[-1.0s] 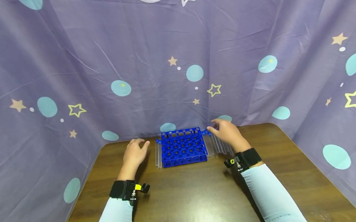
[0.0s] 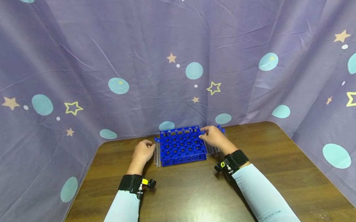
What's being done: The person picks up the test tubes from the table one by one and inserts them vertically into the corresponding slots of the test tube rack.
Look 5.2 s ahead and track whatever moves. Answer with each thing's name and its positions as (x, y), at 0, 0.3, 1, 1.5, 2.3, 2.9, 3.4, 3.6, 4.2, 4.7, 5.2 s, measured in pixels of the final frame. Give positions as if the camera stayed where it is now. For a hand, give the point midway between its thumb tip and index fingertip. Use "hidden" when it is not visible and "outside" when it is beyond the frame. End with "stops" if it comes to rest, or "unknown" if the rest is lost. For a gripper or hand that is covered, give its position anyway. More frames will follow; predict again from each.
clear test tube with blue cap: (156, 152) (155, 152) (153, 153) (152, 153) (152, 152) (151, 152) (150, 143) (150, 141) (152, 126) (157, 120) (161, 126)
left hand: (149, 144) (149, 145) (149, 148) (149, 149) (149, 149) (148, 149) (146, 140) (145, 137) (148, 123) (153, 118) (157, 123)

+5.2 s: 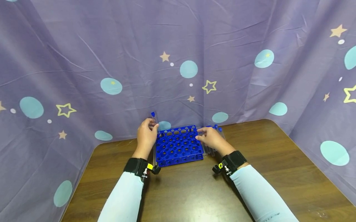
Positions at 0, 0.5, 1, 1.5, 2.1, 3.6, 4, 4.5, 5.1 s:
left hand: (152, 123) (153, 127) (153, 127) (153, 128) (153, 127) (153, 148) stops

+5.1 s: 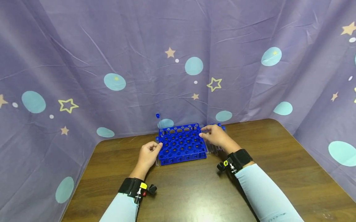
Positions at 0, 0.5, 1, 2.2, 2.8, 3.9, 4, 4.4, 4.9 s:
right hand: (196, 132) (210, 129) (220, 131) (222, 133) (222, 134) (222, 133) (222, 133) (222, 133) (223, 131)

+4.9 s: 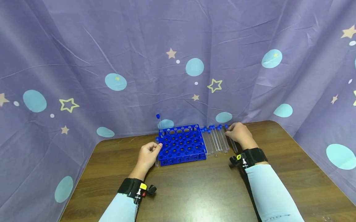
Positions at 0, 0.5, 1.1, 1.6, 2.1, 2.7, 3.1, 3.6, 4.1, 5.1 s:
clear test tube with blue cap: (231, 139) (229, 134) (217, 130) (198, 123) (185, 118) (172, 118) (167, 120) (167, 124) stops
right hand: (223, 132) (221, 126) (211, 120) (194, 115) (180, 111) (168, 110) (162, 113) (162, 119) (163, 121) (165, 122)

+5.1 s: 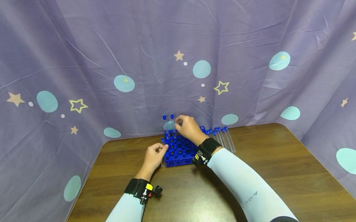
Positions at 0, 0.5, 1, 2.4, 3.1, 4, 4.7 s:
right hand: (171, 123) (189, 120) (208, 122) (226, 131) (225, 134) stops

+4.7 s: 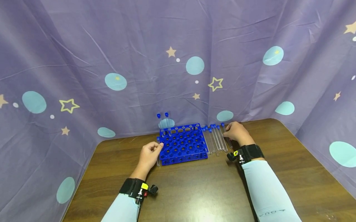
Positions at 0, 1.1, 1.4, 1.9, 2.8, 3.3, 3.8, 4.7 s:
clear test tube with blue cap: (228, 137) (227, 137) (227, 137) (227, 136) (227, 130) (228, 123) (227, 118) (227, 114)
right hand: (221, 134) (221, 134) (221, 134) (221, 132) (222, 126) (224, 119) (224, 114) (223, 111)

